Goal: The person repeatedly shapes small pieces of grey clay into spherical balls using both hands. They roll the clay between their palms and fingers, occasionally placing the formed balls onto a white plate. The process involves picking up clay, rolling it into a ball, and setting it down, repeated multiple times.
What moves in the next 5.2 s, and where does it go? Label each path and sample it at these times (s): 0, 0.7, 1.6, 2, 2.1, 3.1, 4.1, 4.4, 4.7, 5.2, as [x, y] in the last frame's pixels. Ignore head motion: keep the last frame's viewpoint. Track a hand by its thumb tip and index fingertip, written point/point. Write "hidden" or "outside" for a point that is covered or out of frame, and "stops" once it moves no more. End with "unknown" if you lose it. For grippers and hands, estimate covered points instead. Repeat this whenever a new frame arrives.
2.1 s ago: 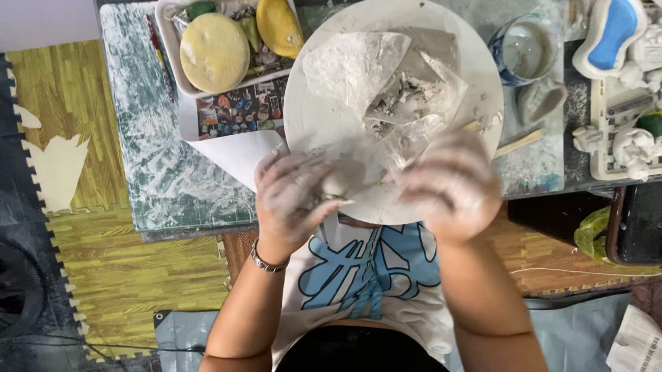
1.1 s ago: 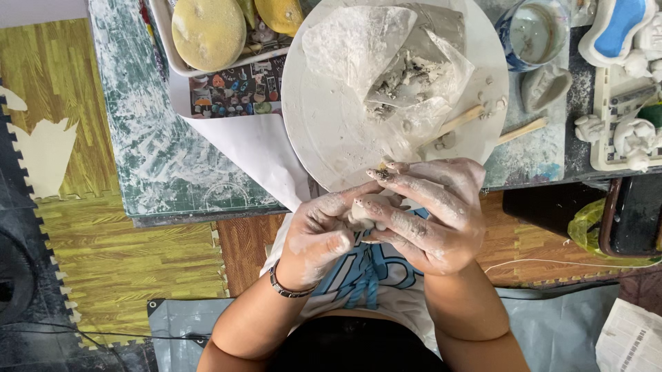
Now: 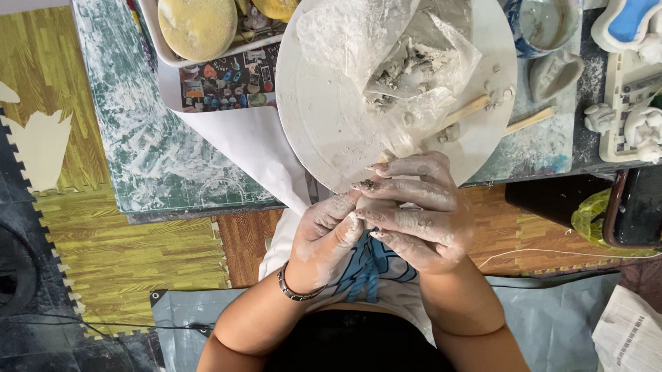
grey clay ball figure: [369, 208] [373, 211] [379, 206] [379, 204] [381, 200] [351, 188] [324, 163] hidden hidden hidden
small grey clay lump: [447, 134] [447, 134] [447, 134] [447, 134] [447, 134] [447, 134] hidden hidden [424, 150] [430, 164]
left hand: [354, 221]/[373, 198] [363, 226]/[385, 188] [380, 229]/[374, 180] [381, 224]/[379, 182] [373, 218]/[380, 177] [366, 219]/[352, 163] [332, 192]/[322, 135] [351, 202]/[339, 160] [368, 184]/[371, 171] [410, 221]/[395, 189]
right hand: [368, 236]/[371, 209] [387, 240]/[381, 201] [403, 217]/[377, 177] [406, 206]/[376, 171] [421, 206]/[377, 171] [408, 208]/[394, 163] [418, 173]/[440, 153] [408, 177]/[428, 155] [426, 171]/[446, 154] [413, 183]/[446, 145]

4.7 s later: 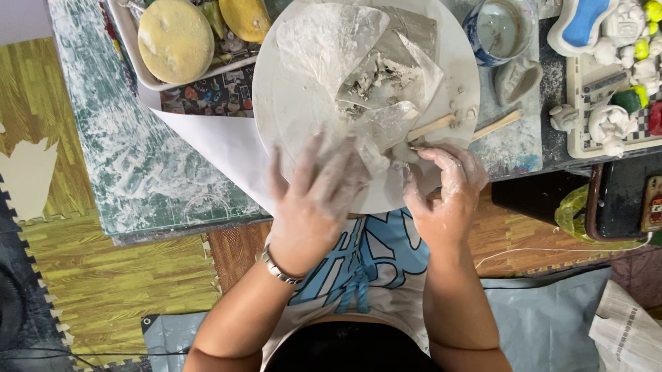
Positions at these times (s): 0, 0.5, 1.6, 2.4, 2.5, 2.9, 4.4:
small grey clay lump: [403, 154] [411, 166] [419, 155] hidden hidden hidden hidden
left hand: [353, 189]/[354, 177] [393, 222]/[377, 192] [414, 201]/[384, 158] [418, 181]/[417, 166] [419, 180]/[413, 167] [423, 191]/[406, 173] [438, 209]/[444, 163]
right hand: [408, 173]/[424, 156] [396, 186]/[423, 148] [447, 152]/[426, 149] [424, 179]/[412, 180] [424, 176]/[410, 179] [430, 171]/[427, 183] [476, 180]/[464, 170]

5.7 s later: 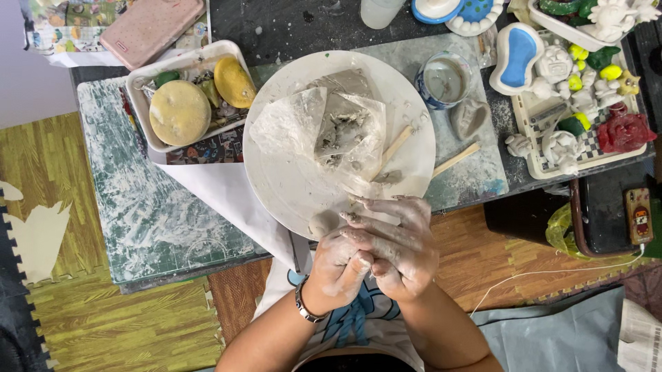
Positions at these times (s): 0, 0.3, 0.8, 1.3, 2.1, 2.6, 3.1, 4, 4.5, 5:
left hand: [370, 254]/[377, 250] [361, 244]/[368, 248] [362, 235]/[360, 223] [355, 231]/[365, 232] [359, 250]/[374, 263] [357, 259]/[376, 257] [343, 248]/[366, 228] [326, 241]/[347, 222] [314, 233]/[334, 215] [362, 265]/[370, 254]
right hand: [374, 272]/[353, 234] [353, 264]/[347, 221] [360, 275]/[355, 203] [395, 261]/[383, 197] [359, 260]/[363, 240] [384, 251]/[381, 238] [402, 232]/[404, 228] [402, 228]/[396, 229] [363, 245]/[372, 225] [358, 273]/[354, 228]

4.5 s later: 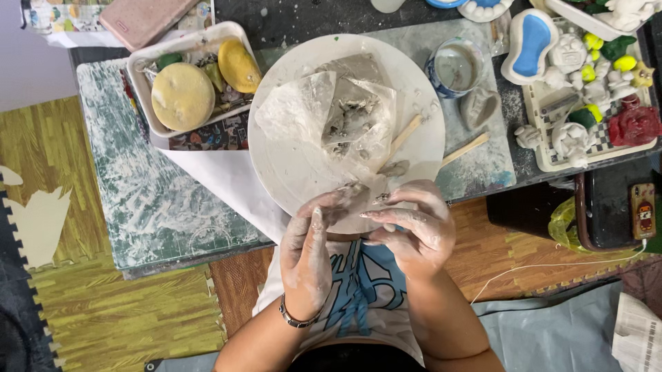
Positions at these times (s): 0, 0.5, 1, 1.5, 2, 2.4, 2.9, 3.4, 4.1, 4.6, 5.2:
left hand: [320, 221]/[340, 204] [369, 254]/[376, 243] [365, 233]/[366, 228] [388, 221]/[387, 214] [416, 207]/[416, 189] [426, 209]/[432, 189] [420, 191]/[418, 167] [415, 175]/[404, 152] [399, 237]/[405, 226] [384, 243]/[390, 232] [357, 219]/[356, 238]
right hand: [370, 234]/[380, 214] [365, 262]/[361, 217] [358, 255]/[360, 218] [385, 236]/[381, 212] [429, 204]/[417, 191] [448, 197]/[430, 184] [521, 175]/[494, 174] [503, 182]/[486, 176] [393, 238]/[424, 218] [378, 248]/[390, 227] [386, 246]/[388, 209]

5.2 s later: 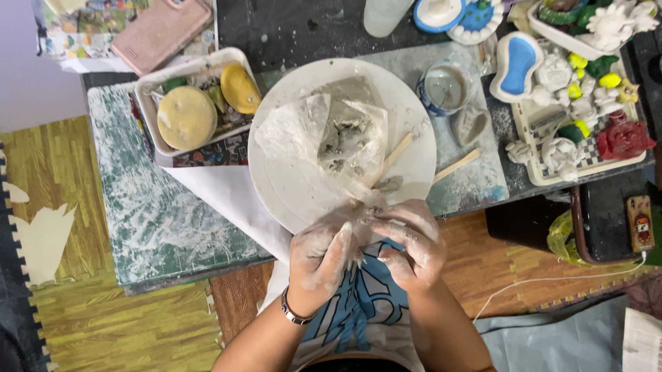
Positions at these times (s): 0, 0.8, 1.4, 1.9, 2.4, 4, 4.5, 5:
grey clay ball figure: hidden [352, 229] [352, 240] hidden hidden [337, 230] [337, 230] [322, 227]
left hand: [349, 230]/[349, 248] [351, 242]/[355, 246] [348, 236]/[348, 227] [360, 255]/[359, 251] [359, 272]/[362, 274] [344, 251]/[331, 207] [349, 251]/[330, 206] [342, 241]/[319, 205]
right hand: [376, 254]/[378, 220] [397, 249]/[389, 220] [362, 247]/[363, 229] [368, 277]/[369, 251] [350, 284]/[353, 261] outside unknown

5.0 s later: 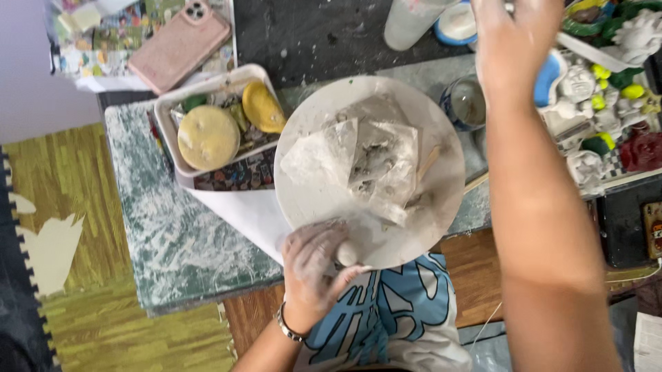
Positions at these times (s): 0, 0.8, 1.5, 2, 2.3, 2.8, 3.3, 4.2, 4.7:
grey clay ball figure: [346, 253] [376, 274] [381, 279] [387, 280] [385, 273] [387, 269] [389, 262] [376, 262] [380, 263]
left hand: [368, 267]/[344, 231] [356, 270]/[387, 262] [365, 275]/[397, 267] [375, 275]/[401, 272] [370, 275]/[399, 268] [382, 286]/[395, 255] [369, 277]/[395, 262] [369, 286]/[380, 240] [362, 274]/[390, 243]

